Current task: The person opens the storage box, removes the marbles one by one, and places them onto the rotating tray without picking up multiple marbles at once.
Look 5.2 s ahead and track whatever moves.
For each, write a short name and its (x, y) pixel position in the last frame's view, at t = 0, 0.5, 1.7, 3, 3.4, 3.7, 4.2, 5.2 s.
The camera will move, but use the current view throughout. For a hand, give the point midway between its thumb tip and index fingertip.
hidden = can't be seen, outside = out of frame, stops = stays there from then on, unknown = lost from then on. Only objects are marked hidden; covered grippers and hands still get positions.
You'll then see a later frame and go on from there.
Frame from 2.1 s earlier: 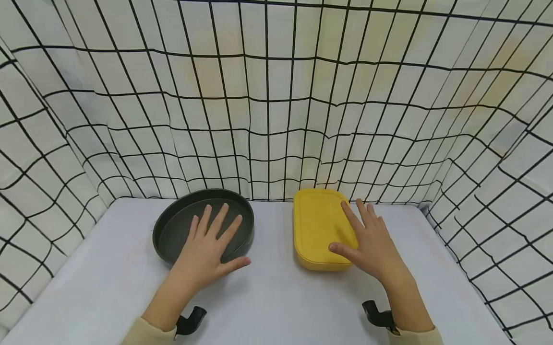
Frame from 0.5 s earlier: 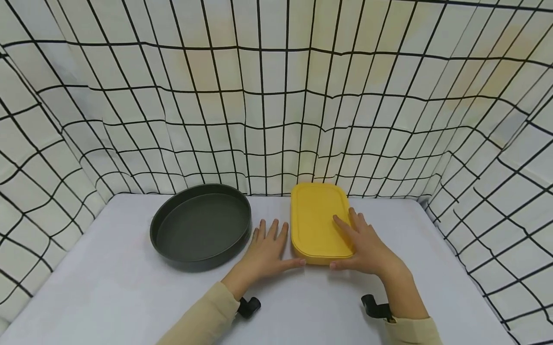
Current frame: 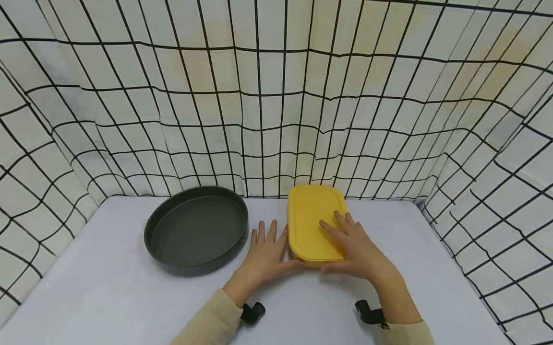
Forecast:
yellow plastic box lid: (318, 223) (319, 223) (320, 221) (323, 213) (326, 202) (333, 192) (370, 192) (406, 207)
right hand: (310, 245) (306, 248) (308, 248) (311, 236) (322, 220) (344, 207) (387, 202) (431, 210)

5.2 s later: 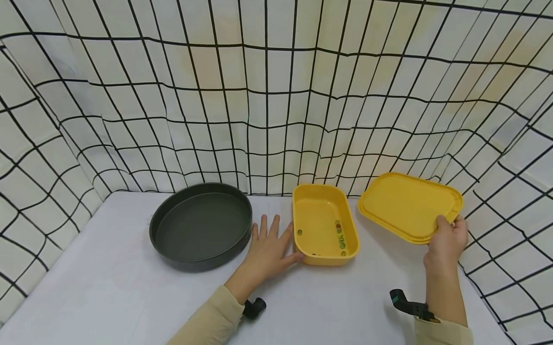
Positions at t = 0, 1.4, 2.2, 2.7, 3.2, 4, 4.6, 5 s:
yellow plastic box lid: (410, 206) (389, 233) stops
right hand: (434, 210) (406, 258) (343, 224) (308, 213) (301, 211) (290, 228) (287, 235) (291, 237)

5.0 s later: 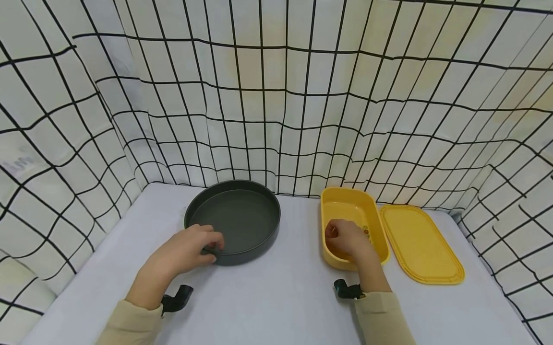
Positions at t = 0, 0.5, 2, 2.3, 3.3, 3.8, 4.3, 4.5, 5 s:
clear green glass marble: hidden hidden (287, 220) (269, 204) (233, 227) hidden hidden hidden (216, 232)
right hand: (318, 238) (318, 233) (278, 214) (262, 199) (223, 225) (222, 238) (221, 246) (222, 247) (239, 220)

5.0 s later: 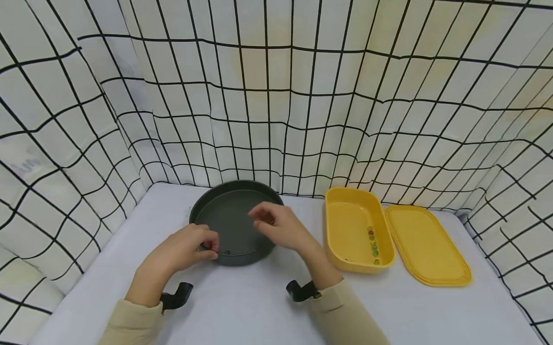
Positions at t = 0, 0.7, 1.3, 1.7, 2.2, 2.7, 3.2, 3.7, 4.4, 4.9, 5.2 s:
right hand: (244, 220) (334, 207) (336, 220) (336, 228) (338, 237) (337, 249) (326, 249) (322, 246) (327, 235) (322, 218) (319, 214)

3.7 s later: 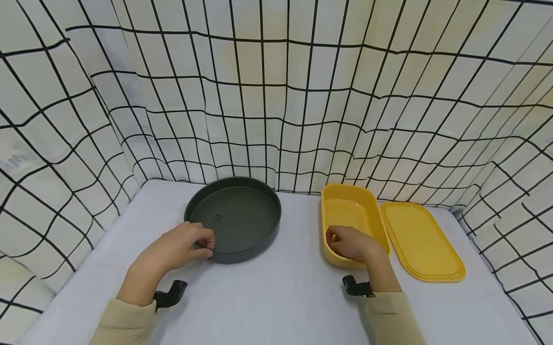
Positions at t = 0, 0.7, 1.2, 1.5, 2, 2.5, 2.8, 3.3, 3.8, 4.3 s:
blue glass marble: hidden hidden (328, 212) (327, 210) (323, 206) (311, 191) (304, 180) (286, 197) (267, 207) (254, 216)
right hand: (318, 243) (323, 232) (318, 215) (315, 211) (311, 208) (298, 193) (291, 182) (275, 194) (256, 206) (244, 215)

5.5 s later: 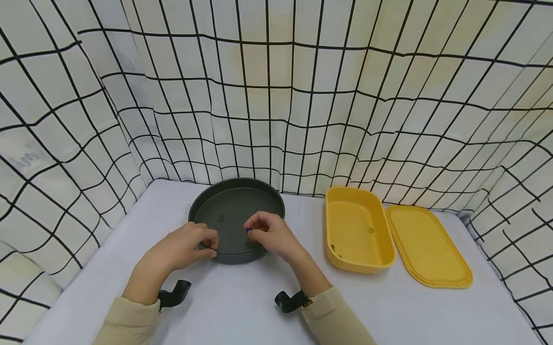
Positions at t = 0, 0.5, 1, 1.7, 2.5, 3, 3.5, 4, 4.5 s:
blue glass marble: (249, 231) hidden hidden (205, 219) stops
right hand: (238, 230) (235, 235) (233, 241) (232, 228) (304, 203) (323, 218) (326, 227) (322, 241) (323, 246)

